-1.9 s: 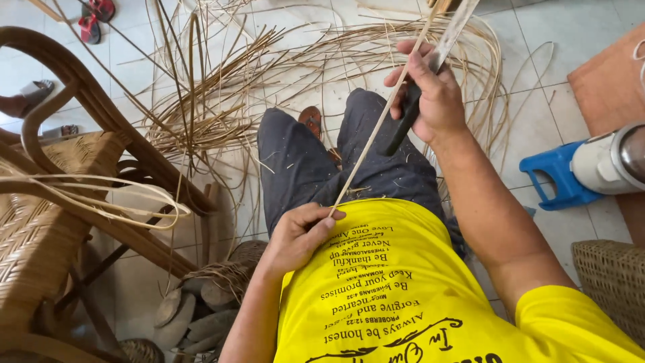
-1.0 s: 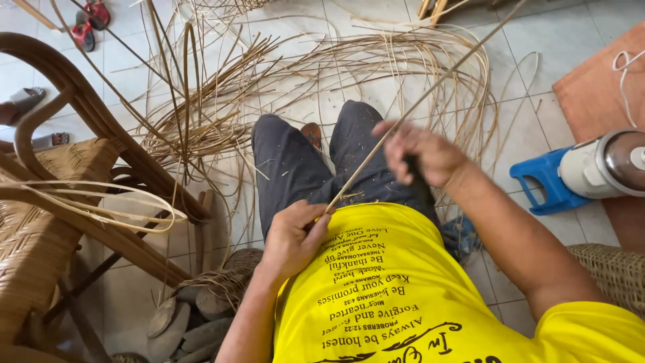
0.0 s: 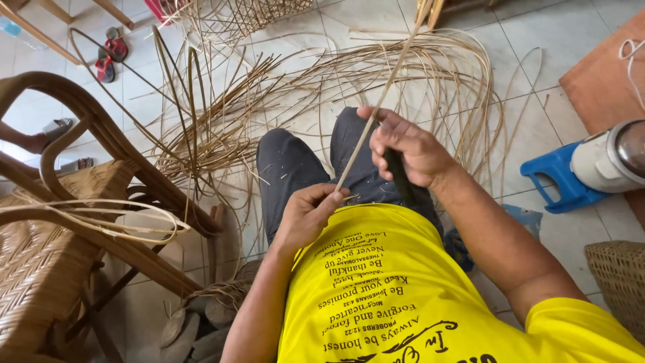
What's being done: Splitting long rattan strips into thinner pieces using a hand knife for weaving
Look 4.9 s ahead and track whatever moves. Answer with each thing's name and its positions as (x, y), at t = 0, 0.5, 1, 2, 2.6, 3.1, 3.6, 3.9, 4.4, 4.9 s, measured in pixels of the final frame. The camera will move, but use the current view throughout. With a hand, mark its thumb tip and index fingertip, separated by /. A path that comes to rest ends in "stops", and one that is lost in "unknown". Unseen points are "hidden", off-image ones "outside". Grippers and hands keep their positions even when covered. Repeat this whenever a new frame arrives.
black-handled knife: (387, 146) (367, 200) (385, 187) (331, 175) (339, 170) (384, 131) (375, 161) (390, 134) (337, 184) (333, 191)
long rattan strip: (377, 113) (374, 119) (382, 117) (375, 124) (385, 128) (394, 129) (387, 132) (393, 128) (374, 115) (370, 114)
left hand: (339, 199)/(345, 196) (332, 213)/(337, 210) (324, 224)/(329, 219) (339, 186)/(345, 193) (334, 187)/(330, 191) (346, 194)/(347, 180) (320, 133)/(317, 140) (345, 190)/(350, 184) (335, 189)/(337, 189) (328, 196)/(335, 194)
right hand: (378, 135)/(363, 114) (365, 190)/(345, 161) (374, 166)/(354, 144) (351, 192)/(337, 165) (353, 176)/(346, 161) (367, 150)/(365, 145) (360, 168)/(353, 157) (370, 147)/(366, 134) (368, 191)/(358, 188) (359, 196)/(348, 201)

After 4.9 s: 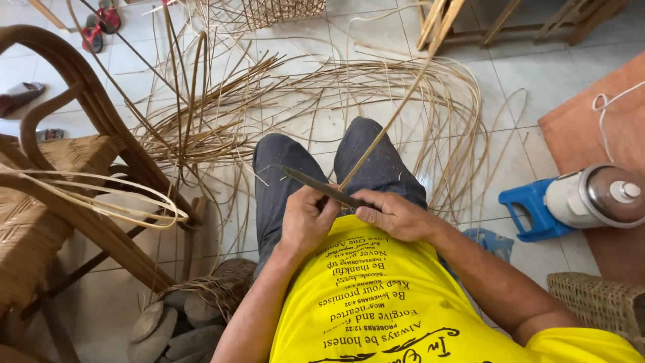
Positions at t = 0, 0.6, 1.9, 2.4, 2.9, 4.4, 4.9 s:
black-handled knife: (338, 195) (365, 197) (361, 184) (397, 171) (378, 130) (353, 184) (400, 175)
long rattan strip: (389, 123) (383, 134) (397, 139) (381, 134) (373, 115) (404, 131) (403, 139)
left hand: (337, 198)/(343, 198) (340, 209)/(345, 208) (346, 195)/(354, 188) (344, 201)/(353, 192) (330, 198)/(342, 189) (347, 186)/(351, 187) (345, 198)/(351, 195)
right hand: (364, 202)/(351, 206) (380, 194)/(359, 181) (388, 184)/(368, 179) (402, 161)/(380, 155) (397, 158)/(368, 142) (384, 189)/(351, 160) (408, 170)/(379, 139)

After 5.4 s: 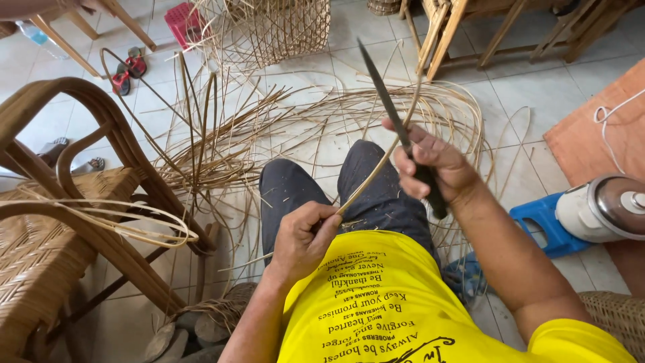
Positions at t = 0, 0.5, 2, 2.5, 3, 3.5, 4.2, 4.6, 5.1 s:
black-handled knife: (401, 131) (415, 123) (333, 188) (398, 136) (343, 176) (400, 173) (352, 174) (446, 129) (368, 208)
long rattan strip: (396, 142) (395, 146) (374, 144) (374, 140) (387, 145) (379, 144) (384, 145) (382, 149) (364, 141)
left hand: (336, 217)/(342, 216) (332, 228)/(341, 225) (350, 199)/(354, 206) (330, 200)/(335, 201) (343, 207)/(350, 199) (341, 206)/(348, 197) (343, 213)/(348, 204) (340, 216)/(346, 208) (330, 211)/(336, 209)
right hand: (409, 156)/(382, 122) (425, 134)/(398, 110) (358, 206)/(345, 167) (399, 152)/(384, 140) (354, 199)/(354, 182) (377, 181)/(381, 177) (355, 189)/(358, 190) (431, 116)/(430, 123) (385, 208)/(361, 191)

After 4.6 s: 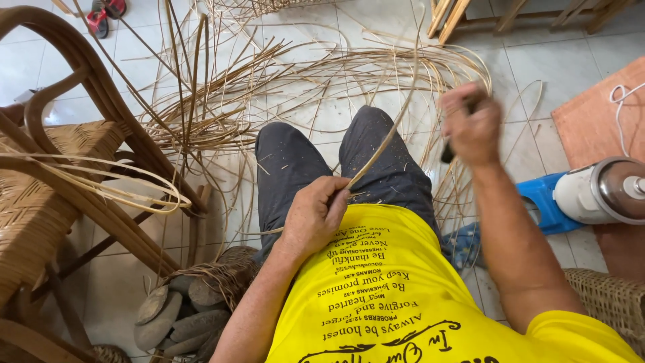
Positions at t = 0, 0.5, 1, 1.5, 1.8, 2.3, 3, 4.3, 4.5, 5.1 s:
black-handled knife: (464, 109) (374, 188) (354, 186) (410, 136) (407, 147) (386, 151) (421, 126) (450, 108) (450, 108) (409, 151)
long rattan strip: (395, 126) (376, 115) (387, 119) (393, 120) (391, 124) (399, 131) (399, 125) (411, 153) (412, 154) (402, 126)
left hand: (344, 195)/(351, 187) (333, 189)/(339, 187) (343, 189)/(345, 186) (344, 196)/(346, 189) (344, 196)/(347, 189) (341, 198)/(346, 193) (340, 197)/(352, 192) (351, 209)/(349, 205) (356, 211)/(356, 204) (346, 203)/(360, 192)
right hand: (449, 93)/(447, 101) (392, 190)/(367, 169) (374, 189)/(347, 166) (401, 133)/(381, 115) (401, 144)/(375, 126) (398, 153)/(371, 136) (414, 132)/(396, 111) (418, 146)/(413, 140) (421, 142)/(414, 137) (411, 141)/(378, 129)

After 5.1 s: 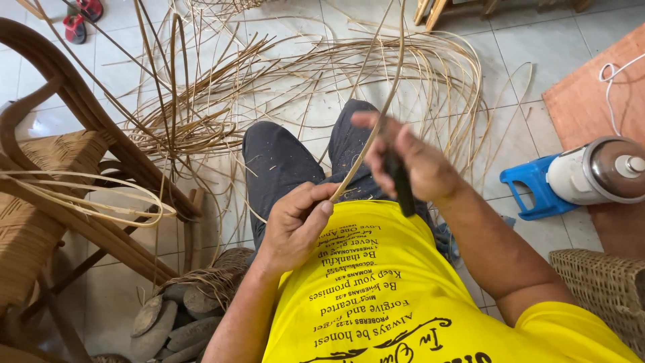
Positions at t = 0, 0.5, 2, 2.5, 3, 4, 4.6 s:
black-handled knife: (389, 146) (360, 190) (357, 133) (348, 180) (334, 176) (354, 112) (325, 186)
long rattan strip: (380, 121) (380, 124) (357, 107) (363, 113) (342, 101) (341, 123) (347, 109)
left hand: (328, 204)/(341, 192) (327, 201)/(335, 188) (309, 186)/(319, 176) (315, 198)/(322, 188) (311, 195)/(326, 179) (306, 206)/(317, 174) (303, 204)/(319, 177)
right hand: (389, 136)/(356, 125) (366, 174)/(339, 160) (359, 144)/(330, 118) (352, 172)/(325, 148) (343, 189)/(330, 174) (366, 127)/(347, 134) (345, 172)/(336, 196)

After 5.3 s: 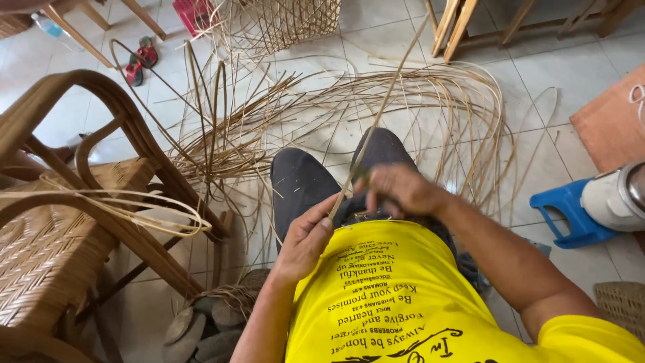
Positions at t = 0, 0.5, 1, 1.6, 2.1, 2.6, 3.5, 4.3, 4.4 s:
black-handled knife: (361, 179) (357, 181) (362, 165) (380, 119) (361, 157) (355, 169) (344, 208) (369, 149) (359, 178)
long rattan strip: (374, 126) (366, 125) (359, 136) (356, 162) (348, 138) (342, 137) (355, 131) (361, 129) (356, 133)
left hand: (330, 226)/(344, 201) (329, 224)/(340, 199) (327, 226)/(342, 201) (315, 244)/(332, 216) (319, 214)/(335, 188) (317, 221)/(332, 192) (322, 232)/(334, 202) (320, 240)/(333, 208) (319, 238)/(331, 207)
right hand: (377, 174)/(367, 193) (373, 184)/(363, 202) (380, 174)/(368, 195) (361, 148)/(357, 147) (365, 186)/(352, 171) (379, 190)/(367, 190) (379, 207)/(363, 202) (381, 174)/(371, 177) (376, 195)/(367, 200)

